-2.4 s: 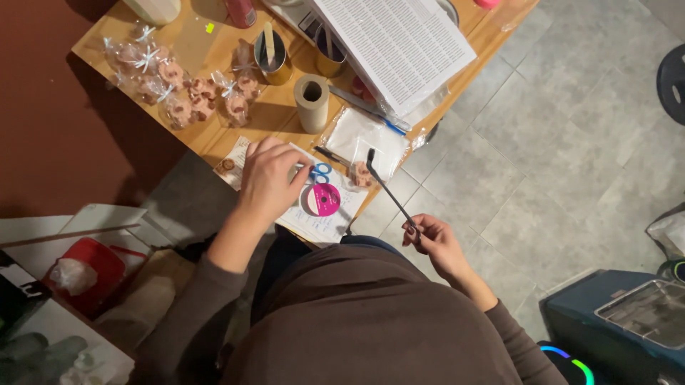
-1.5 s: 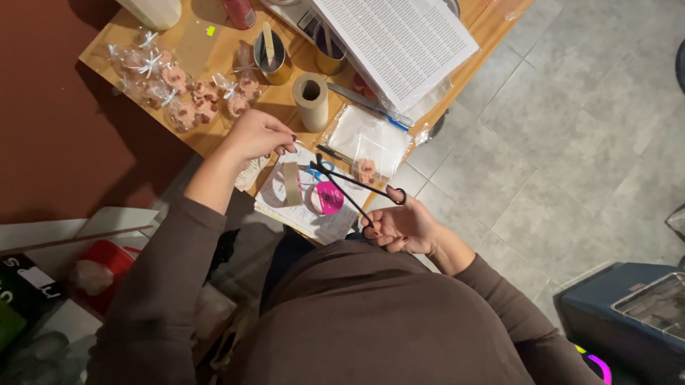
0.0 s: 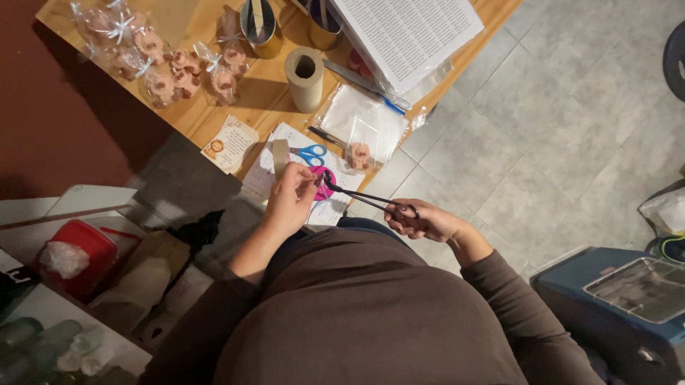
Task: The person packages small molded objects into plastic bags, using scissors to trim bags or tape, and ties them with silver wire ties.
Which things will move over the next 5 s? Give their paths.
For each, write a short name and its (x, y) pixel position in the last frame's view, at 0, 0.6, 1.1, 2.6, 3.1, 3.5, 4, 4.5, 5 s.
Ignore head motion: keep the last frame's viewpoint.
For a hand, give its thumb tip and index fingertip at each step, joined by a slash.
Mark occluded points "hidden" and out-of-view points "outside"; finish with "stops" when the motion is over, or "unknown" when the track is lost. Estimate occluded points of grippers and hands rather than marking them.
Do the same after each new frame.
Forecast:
black long-handled scissors: (366, 198) (365, 204) (365, 206) (316, 174) stops
clear bag with pink molded figure: (360, 151) (360, 151) (360, 151) (360, 151) (360, 151) (360, 151) (360, 151) (360, 151) (341, 147)
thin silvery-white ribbon tie: (319, 182) (320, 204) (318, 209) (279, 156) (320, 157) (336, 147) (365, 134) (363, 136) (347, 135)
left hand: (314, 184)/(308, 176) (323, 199)/(333, 179) (320, 207)/(335, 184) (277, 161)/(275, 135) (261, 121)/(249, 99) (322, 146)/(325, 139) (333, 146)/(334, 140) (337, 145)/(319, 116) (336, 149)/(326, 130)
right hand: (404, 206)/(391, 218) (410, 214)/(396, 221) (404, 218)/(396, 223) (298, 187)/(294, 159) (326, 154)/(328, 153) (347, 148)/(342, 158) (387, 158)/(384, 158) (383, 146)/(379, 146) (365, 148)/(358, 145)

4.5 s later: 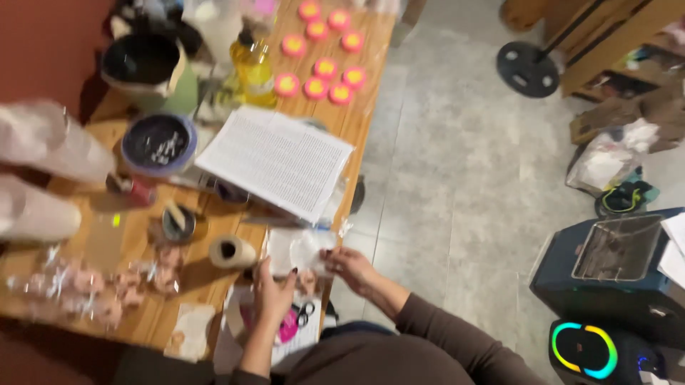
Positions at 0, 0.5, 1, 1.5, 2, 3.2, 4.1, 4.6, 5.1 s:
clear bag with pink molded figure: (307, 278) (296, 279) (294, 280) (293, 292) (276, 310) (262, 320) (255, 352) (246, 366) (257, 353)
thin silvery-white ribbon tie: (310, 252) (297, 257) (297, 265) (293, 253) (279, 274) hidden (256, 296) (242, 301) (246, 307)
left hand: (293, 272)/(266, 257) (294, 276)/(277, 265) (287, 277)/(287, 273) (279, 280)/(287, 274) (251, 285)/(259, 264) (238, 305)/(255, 288) (224, 296)/(242, 281) (218, 303)/(232, 282) (227, 311)/(240, 286)
right hand: (332, 252)/(328, 253) (318, 261)/(311, 260) (312, 267)/(306, 267) (309, 254)/(307, 251) (296, 268)/(283, 272) (289, 243)/(288, 245) (279, 270)/(281, 270) (290, 252)/(286, 247) (269, 285)/(254, 277)

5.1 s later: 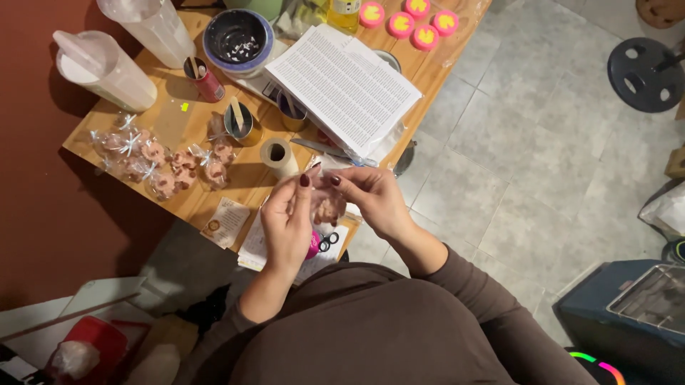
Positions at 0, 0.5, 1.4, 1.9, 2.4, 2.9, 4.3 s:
clear bag with pink molded figure: (326, 205) (326, 211) (319, 207) (333, 205) (323, 208) (336, 219) (347, 213)
thin silvery-white ribbon tie: (318, 187) (319, 195) (323, 196) (321, 194) (319, 191) hidden (351, 198)
left hand: (305, 181)/(317, 170) (299, 179)/(313, 163) (291, 179)/(303, 163) (315, 194)/(309, 175) (304, 185)/(297, 187) (326, 208)/(330, 194) (343, 202)/(343, 198)
right hand: (338, 182)/(327, 174) (347, 173)/(333, 165) (349, 198)/(344, 179) (346, 181)/(334, 184) (341, 185)/(331, 191) (328, 192)/(322, 190) (361, 195)/(359, 194)

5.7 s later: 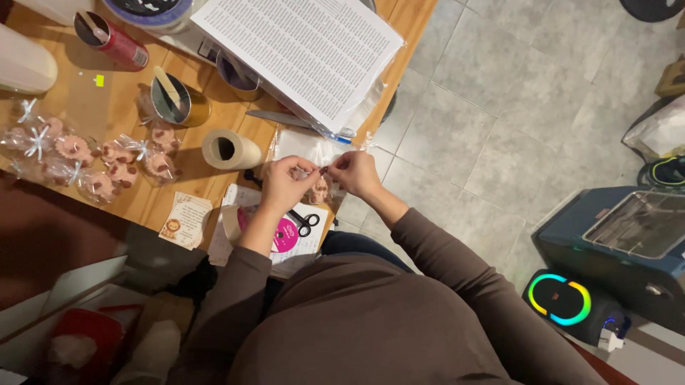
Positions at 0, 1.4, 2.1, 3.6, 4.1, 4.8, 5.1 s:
knife with blue and white handle: (294, 121) (294, 121) (309, 124) (316, 146) stops
left hand: (316, 172)/(312, 172) (316, 169)/(317, 169) (315, 173)/(317, 172) (311, 169)/(314, 163) (312, 164)/(315, 156) stops
right hand: (329, 167)/(334, 172) (331, 170)/(336, 169) (351, 133)/(353, 128) (338, 154)/(343, 158) (335, 149)/(335, 158) (331, 143)/(326, 157) (336, 164)/(336, 150)

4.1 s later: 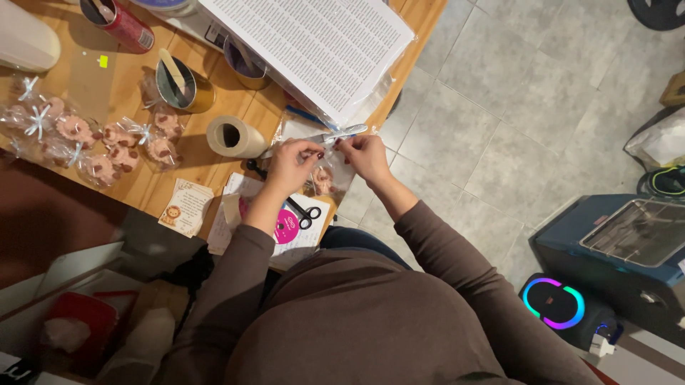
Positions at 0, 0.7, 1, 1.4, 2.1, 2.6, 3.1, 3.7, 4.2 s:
right hand: (340, 142)/(339, 151) (337, 136)/(330, 150) (342, 157)/(342, 143) (330, 164)/(331, 155) (327, 158)/(328, 155) (336, 159)/(330, 154) (331, 164)/(336, 159) (326, 163)/(332, 159) (339, 156)/(338, 151)

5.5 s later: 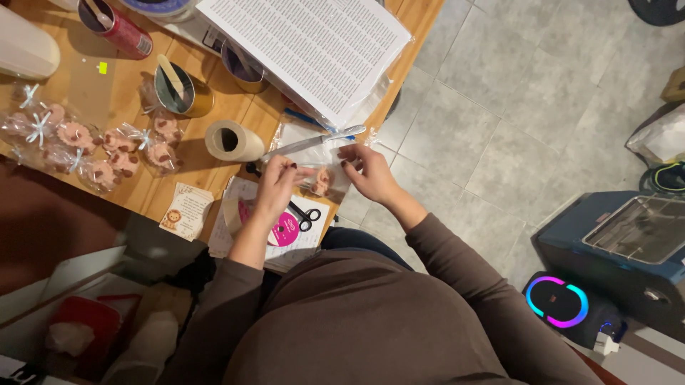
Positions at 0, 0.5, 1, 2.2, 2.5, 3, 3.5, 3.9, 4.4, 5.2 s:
left hand: (294, 165)/(295, 168) (315, 156)/(314, 156) (309, 170)/(312, 167) (317, 172)/(313, 167) (312, 171)/(310, 164) (314, 171)/(318, 163) (299, 160)/(295, 160) (317, 163)/(314, 164) (314, 173)/(315, 166) (317, 159)/(317, 155)
right hand: (345, 163)/(340, 154) (347, 166)/(345, 162) (338, 175)/(336, 173) (329, 172)/(324, 169) (326, 167)/(321, 163) (323, 170)/(320, 166) (325, 171)/(323, 169) (327, 164)/(324, 161) stops

